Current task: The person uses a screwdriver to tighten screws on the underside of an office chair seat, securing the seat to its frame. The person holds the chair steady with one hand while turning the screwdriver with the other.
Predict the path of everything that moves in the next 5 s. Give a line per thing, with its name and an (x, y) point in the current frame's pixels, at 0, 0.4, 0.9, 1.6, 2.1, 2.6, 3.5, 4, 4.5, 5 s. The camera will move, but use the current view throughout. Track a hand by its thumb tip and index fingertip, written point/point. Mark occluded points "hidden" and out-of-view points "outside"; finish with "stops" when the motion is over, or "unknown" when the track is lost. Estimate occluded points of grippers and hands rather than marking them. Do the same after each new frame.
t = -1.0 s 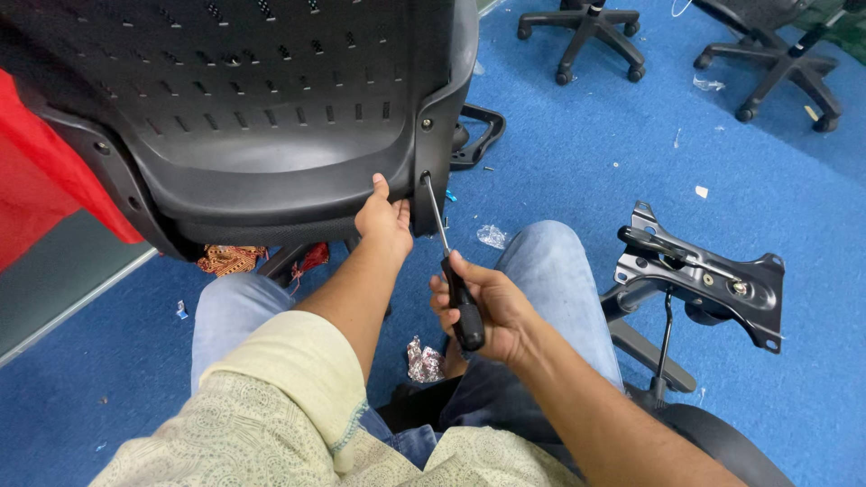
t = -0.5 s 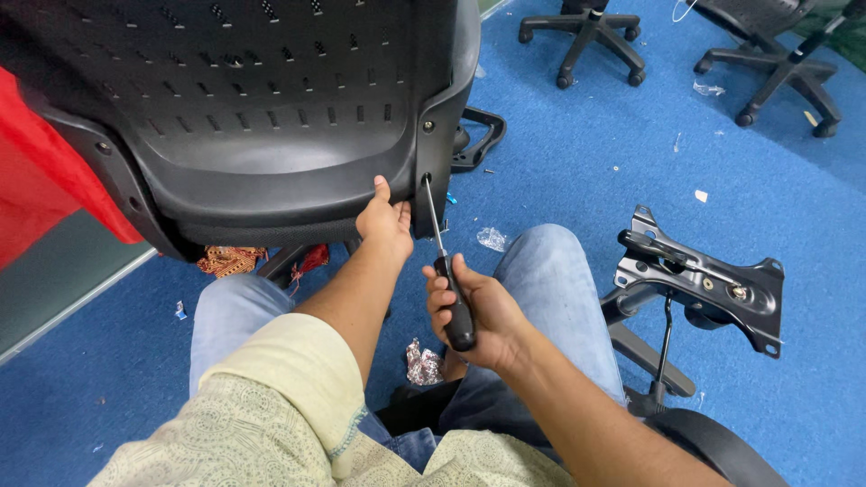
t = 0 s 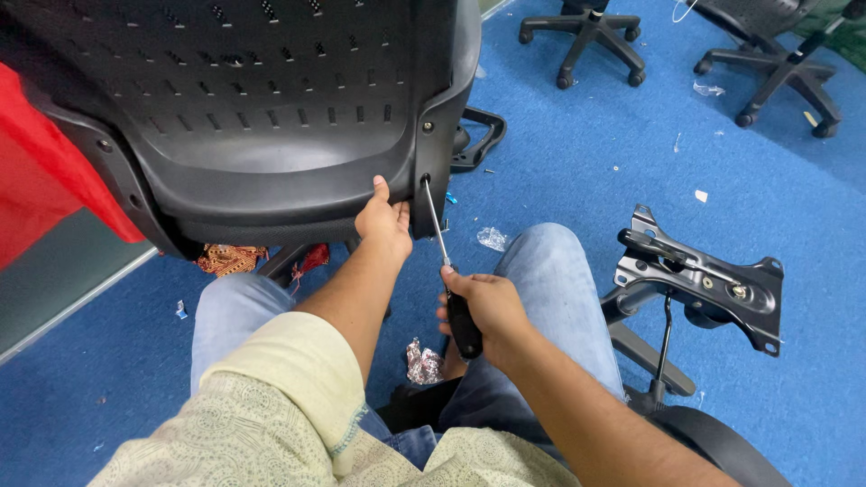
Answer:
right hand: (446, 271)/(450, 291) (462, 246)/(453, 272) (457, 251)/(438, 274) (460, 244)/(440, 273) (444, 265)/(450, 287) (448, 254)/(441, 282) (448, 264)/(452, 284) (468, 248)/(456, 277) (459, 249)/(435, 274) (442, 267)/(444, 291)

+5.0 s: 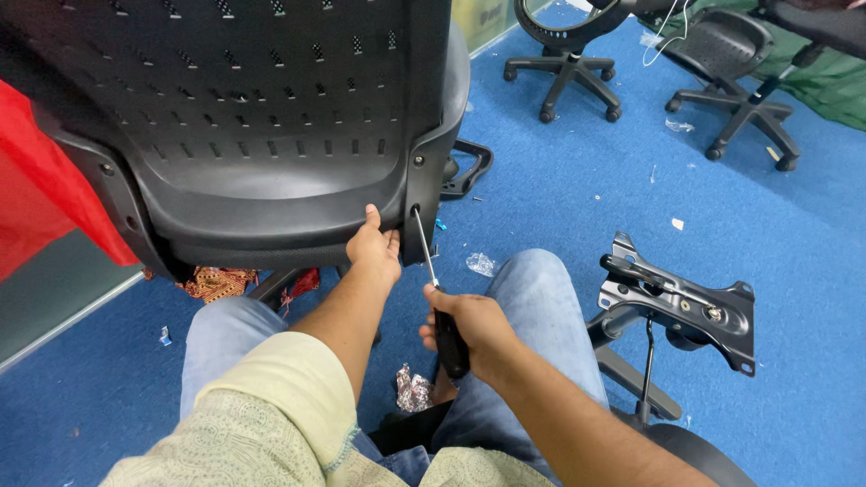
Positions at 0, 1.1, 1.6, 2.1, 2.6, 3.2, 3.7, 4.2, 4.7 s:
black-handled screwdriver: (437, 294) (441, 289) (444, 294) (442, 292) (448, 289) (454, 301) (405, 268) (398, 265) (370, 270)
black office chair with perforated backrest: (252, 152) (251, 150) (253, 151) (251, 151) (252, 151) (281, 152) (281, 152) (286, 146) (306, 144)
left hand: (370, 208)/(380, 221) (369, 206)/(379, 217) (369, 207)/(377, 218) (369, 207)/(380, 220) (370, 208)/(380, 219) (356, 227)/(360, 236) (40, 183)/(37, 206) (120, 164)/(157, 190) (198, 185)/(202, 209)
right hand: (430, 288)/(432, 311) (447, 272)/(431, 301) (434, 294)/(449, 311) (444, 275)/(439, 306) (447, 278)/(446, 301) (453, 290)/(454, 313) (404, 270)/(411, 279) (393, 261)/(404, 274) (372, 287)/(374, 272)

